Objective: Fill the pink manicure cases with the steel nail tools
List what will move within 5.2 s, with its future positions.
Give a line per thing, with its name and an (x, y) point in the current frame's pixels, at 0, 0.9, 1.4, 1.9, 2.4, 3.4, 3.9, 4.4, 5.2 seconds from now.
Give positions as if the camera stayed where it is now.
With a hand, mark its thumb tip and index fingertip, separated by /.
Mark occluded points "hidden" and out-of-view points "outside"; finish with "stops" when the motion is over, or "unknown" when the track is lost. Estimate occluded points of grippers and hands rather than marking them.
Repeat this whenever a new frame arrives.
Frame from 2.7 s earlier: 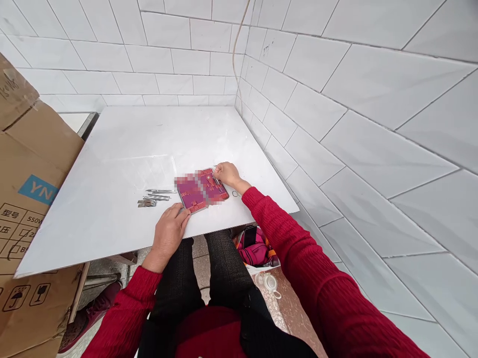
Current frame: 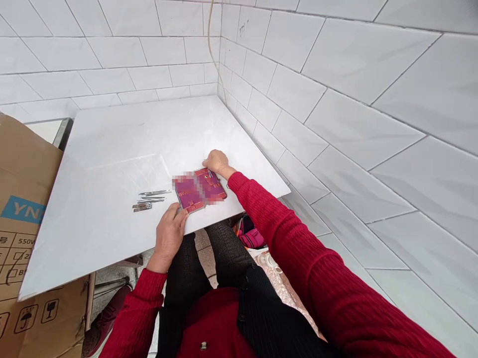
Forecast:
right hand: (205, 164)/(209, 165) (231, 160)/(231, 163) (230, 162)/(231, 165) (228, 161)/(228, 164) (163, 207)/(160, 210) (151, 206)/(151, 212) (154, 204)/(148, 208) (161, 197)/(161, 203) (153, 200)/(151, 203)

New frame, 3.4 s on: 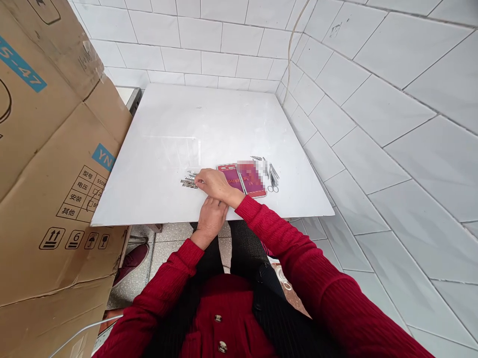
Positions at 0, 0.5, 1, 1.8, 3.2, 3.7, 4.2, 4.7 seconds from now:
slim steel nail pick: hidden hidden hidden (191, 176) (220, 170) stops
right hand: (199, 182)/(196, 188) (200, 181)/(193, 183) (208, 176)/(205, 182) (199, 177)/(195, 179) (224, 172)/(217, 162) (225, 171)/(218, 161) (226, 170)/(217, 166) (225, 170)/(217, 169)

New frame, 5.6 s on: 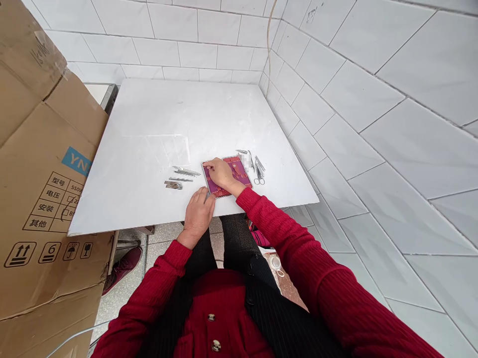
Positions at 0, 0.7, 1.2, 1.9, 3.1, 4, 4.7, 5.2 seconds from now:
long steel cuticle pusher: (181, 179) (181, 179) (181, 179) (181, 179) (182, 180) (189, 177) (208, 169) (208, 169)
right hand: (212, 168)/(202, 167) (214, 172)/(203, 170) (214, 174)/(203, 170) (185, 179)/(186, 184) (186, 178)/(187, 180) (190, 178)/(188, 181) (205, 171)/(200, 157) unknown

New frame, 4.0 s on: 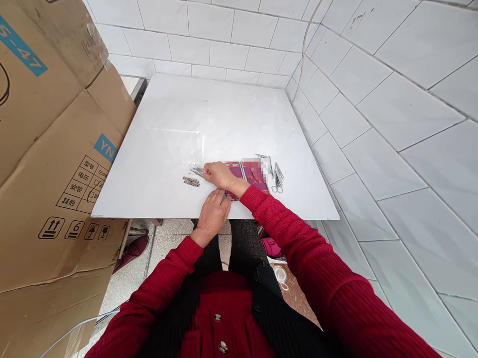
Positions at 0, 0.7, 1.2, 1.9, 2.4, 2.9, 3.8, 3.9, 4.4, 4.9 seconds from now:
long steel cuticle pusher: (206, 174) (227, 169) (226, 169) (226, 168) (226, 172) (226, 174) hidden hidden hidden hidden
slim steel nail tool: (197, 174) (197, 174) (197, 174) (197, 174) (197, 174) (197, 174) (197, 174) (197, 174) (196, 175) (227, 170)
right hand: (209, 175)/(205, 178) (225, 171)/(221, 156) unknown

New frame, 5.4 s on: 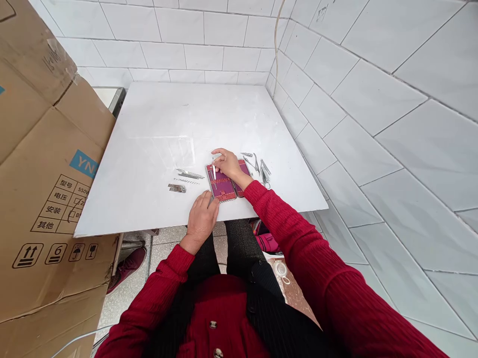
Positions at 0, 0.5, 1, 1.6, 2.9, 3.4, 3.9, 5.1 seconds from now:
right hand: (215, 163)/(211, 156) (214, 167)/(209, 165) (217, 167)/(208, 168) (218, 169)/(209, 168) (190, 175)/(189, 177) stops

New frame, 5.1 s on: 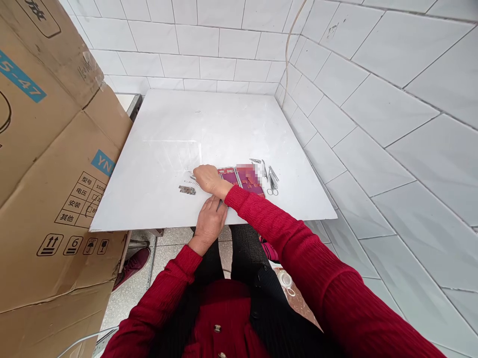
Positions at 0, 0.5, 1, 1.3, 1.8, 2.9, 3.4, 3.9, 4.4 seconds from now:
small steel cuticle knife: hidden hidden hidden (195, 174) (195, 175) (224, 173) (225, 175) stops
right hand: (200, 178)/(198, 179) (203, 182)/(198, 181) (203, 180)/(198, 181) (203, 181)/(198, 181) (204, 180)/(199, 181) (225, 172)/(221, 163) (228, 168)/(221, 168) (230, 170)/(222, 172) (230, 172)/(222, 172)

